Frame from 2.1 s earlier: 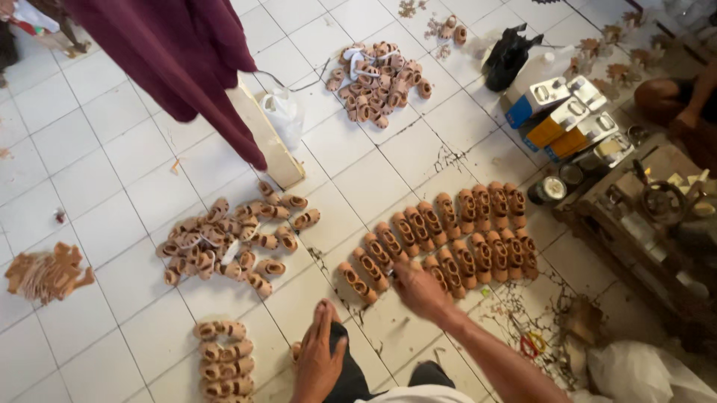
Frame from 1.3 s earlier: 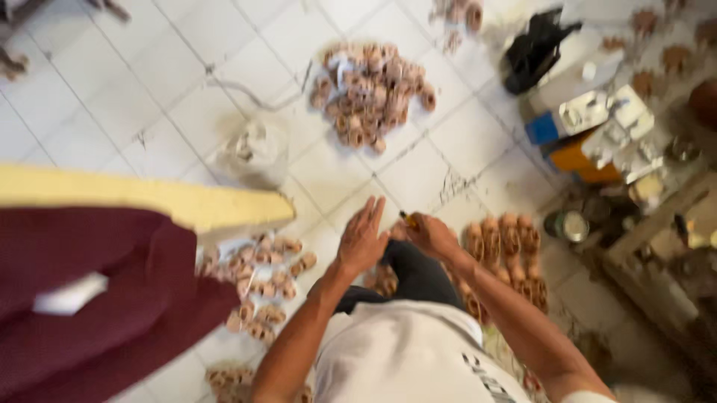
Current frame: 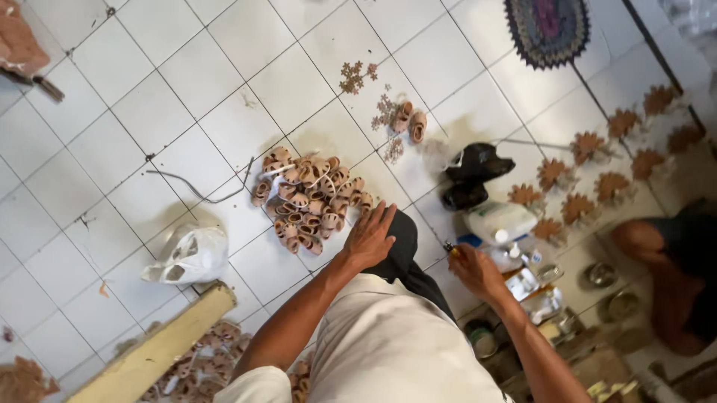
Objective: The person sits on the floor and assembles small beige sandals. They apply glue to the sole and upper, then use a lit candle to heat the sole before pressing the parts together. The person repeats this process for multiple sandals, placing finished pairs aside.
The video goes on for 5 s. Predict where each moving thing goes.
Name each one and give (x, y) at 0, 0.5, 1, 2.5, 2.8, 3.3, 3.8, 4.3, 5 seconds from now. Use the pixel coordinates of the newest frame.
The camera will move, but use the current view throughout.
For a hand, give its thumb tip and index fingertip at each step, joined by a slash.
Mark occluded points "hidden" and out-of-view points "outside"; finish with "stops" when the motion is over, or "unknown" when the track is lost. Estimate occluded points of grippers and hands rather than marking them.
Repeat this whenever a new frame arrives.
yellow lighter: (453, 252) (479, 130) outside (440, 15) (421, 46) (440, 96) (438, 123) (450, 119) (450, 119)
small white glue bottle: hidden hidden hidden hidden hidden (315, 143) (316, 127) (320, 84) (318, 21)
small beige sandal: (401, 116) (401, 116) (401, 116) (401, 116) (401, 116) (401, 116) (401, 116) (402, 124) (417, 120)
left hand: (397, 237)/(396, 199) (434, 139)/(425, 99) (457, 29)/(424, 10) outside/(427, 10) (414, 41)/(409, 48) (426, 98)/(420, 104) (423, 122)/(421, 128) (405, 113)/(394, 120) (438, 80)/(426, 94)
right hand: (446, 255)/(450, 249) (476, 128)/(476, 132) outside outside (355, 51)/(349, 49) (327, 150)/(311, 144) (321, 137)/(315, 133) (326, 86)/(319, 83) (334, 30)/(330, 21)

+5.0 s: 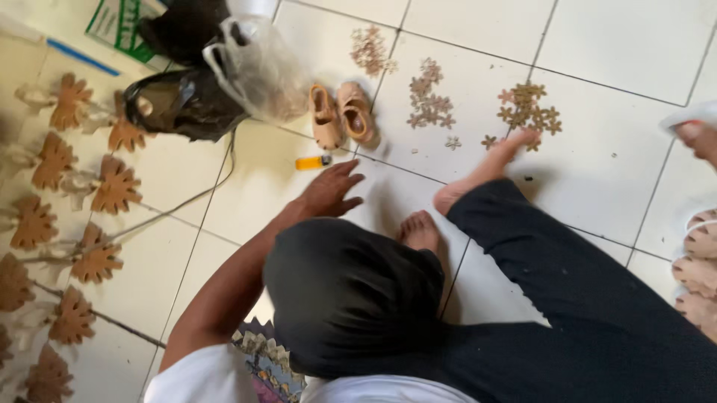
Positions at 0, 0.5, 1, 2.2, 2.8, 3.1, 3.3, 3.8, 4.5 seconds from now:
small white glue bottle: (692, 116) (484, 111) (471, 132) (501, 170) (508, 166) (552, 163) (535, 162) (545, 183) (546, 187)
small beige sandal: (356, 113) (356, 113) (362, 109) (430, 145) (428, 159) (438, 170) (437, 169) (426, 144) (423, 122)
left hand: (368, 199)/(372, 168) (342, 158)/(332, 136) (386, 109)/(382, 102) (395, 115)/(457, 130) (405, 127)/(461, 142) (421, 142)/(466, 152) (414, 137)/(459, 149) (400, 128)/(446, 134) (401, 139)/(419, 120)
right hand: (634, 135)/(658, 145) (474, 118)/(483, 116) (457, 131)/(461, 143) (504, 177)/(488, 143) (512, 179)/(517, 165) (558, 170)/(559, 155) (547, 169)/(538, 156) (555, 191)/(545, 175) (548, 189)/(550, 177)

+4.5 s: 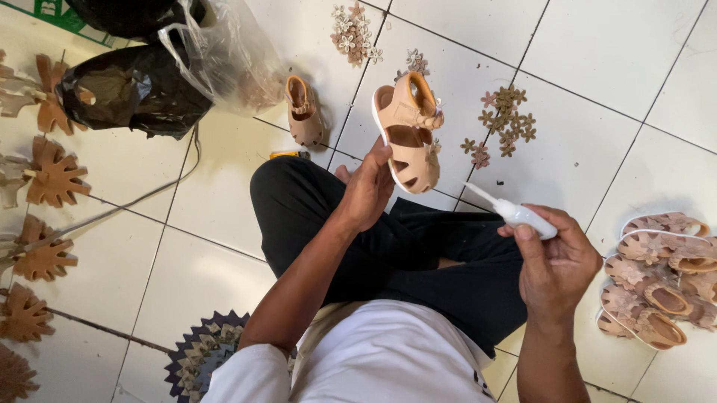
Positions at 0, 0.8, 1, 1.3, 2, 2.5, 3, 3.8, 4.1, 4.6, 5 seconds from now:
small beige sandal: (409, 132) (414, 140) stops
left hand: (387, 151)/(403, 125) (396, 166)/(407, 134) (397, 166)/(407, 134) (398, 166)/(406, 134) (402, 168)/(406, 133) (403, 169)/(408, 135) (402, 169)/(412, 135) stops
right hand: (524, 221)/(527, 209) (514, 223)/(529, 217) stops

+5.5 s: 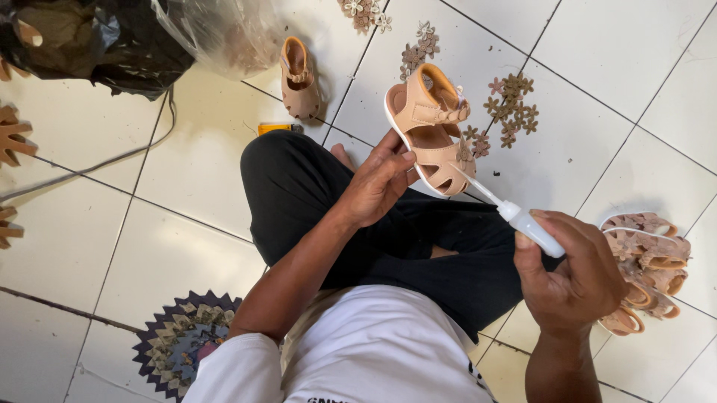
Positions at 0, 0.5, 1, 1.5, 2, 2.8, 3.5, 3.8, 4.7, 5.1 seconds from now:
small white glue bottle: (529, 227) (526, 228) (525, 226) (526, 226) (524, 183) (482, 77) (479, 67) stops
small beige sandal: (429, 130) (430, 132) (429, 132) (429, 134) (364, 115) (364, 118) (357, 118) (364, 112) (374, 107) (376, 107)
small pink flower cutout: hidden hidden hidden hidden (490, 144) hidden hidden (463, 149) (473, 152) (418, 144)
left hand: (410, 155)/(422, 119) (411, 156)/(423, 122) (409, 158)/(421, 122) (409, 160)/(418, 123) (352, 142)/(356, 111) (354, 139)/(355, 108) (347, 138)/(348, 115) (352, 134)/(354, 104) (364, 129)/(366, 97) (368, 132)/(368, 99)
right hand: (522, 226)/(541, 219) (518, 225)/(538, 219) (520, 222)/(537, 218) (515, 223)/(532, 216) (515, 193)/(515, 179) (465, 80)/(478, 80) (461, 138)/(471, 131) (472, 135)/(470, 130) (483, 148)/(480, 150) (422, 149)/(420, 148)

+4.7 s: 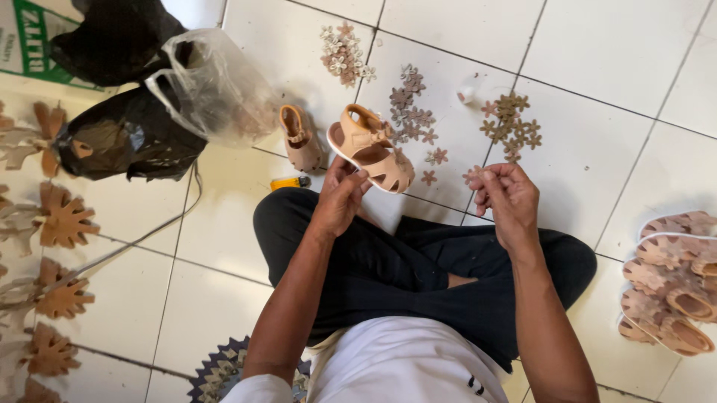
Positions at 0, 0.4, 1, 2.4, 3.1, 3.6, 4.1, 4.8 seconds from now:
small beige sandal: (371, 150) (373, 150) (374, 152) (381, 155) (409, 173) (412, 180) (421, 189) (437, 190)
small pink flower cutout: (475, 177) (415, 180) (401, 173) (404, 175) (401, 198) (394, 206) (407, 203) (428, 198)
left hand: (364, 172)/(363, 141) (367, 174)/(366, 143) (373, 176)/(367, 141) (382, 184)/(362, 139) (383, 173)/(402, 165) (389, 175)/(401, 181) (400, 185)/(411, 186) (406, 178)/(429, 183)
right hand: (484, 172)/(482, 174) (417, 186)/(416, 184) (406, 175)/(409, 178) (408, 176)/(424, 173) (414, 194)/(417, 177) (399, 207)/(401, 203) (403, 210)/(403, 207) (435, 222)/(441, 207)

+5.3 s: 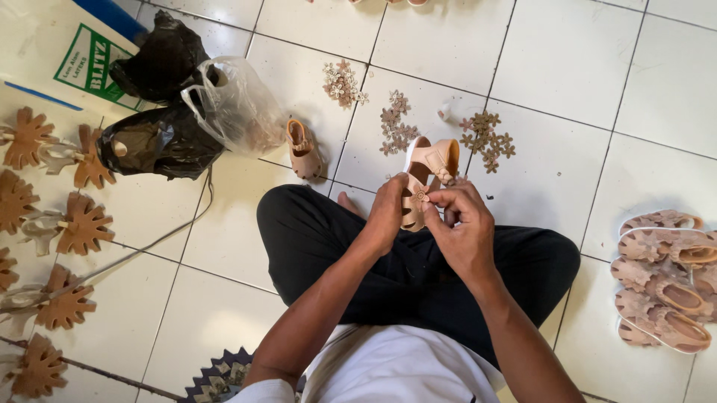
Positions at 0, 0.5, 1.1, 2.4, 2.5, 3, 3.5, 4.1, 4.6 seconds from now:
small beige sandal: (427, 181) (422, 187) (434, 181) (440, 183) (442, 187) (455, 190) (435, 186) (429, 175) (407, 173)
small pink flower cutout: (420, 196) (425, 202) (423, 192) (428, 209) (429, 214) (429, 208) (429, 203) (430, 203) (395, 200)
left hand: (400, 177)/(418, 188) (394, 178)/(417, 185) (400, 173)/(425, 182) (413, 177)/(424, 178) (417, 179)/(429, 177) (432, 190)/(437, 168) (407, 179)/(426, 186) (405, 182)/(408, 158) (374, 164)/(397, 162)
right hand: (428, 205)/(433, 200) (431, 215)/(440, 211) (435, 210)/(437, 191) (458, 208)/(456, 190) (443, 219)/(440, 204) (442, 220)/(441, 214) (456, 198)/(464, 186) (435, 207)/(439, 208) (446, 196)/(456, 174)

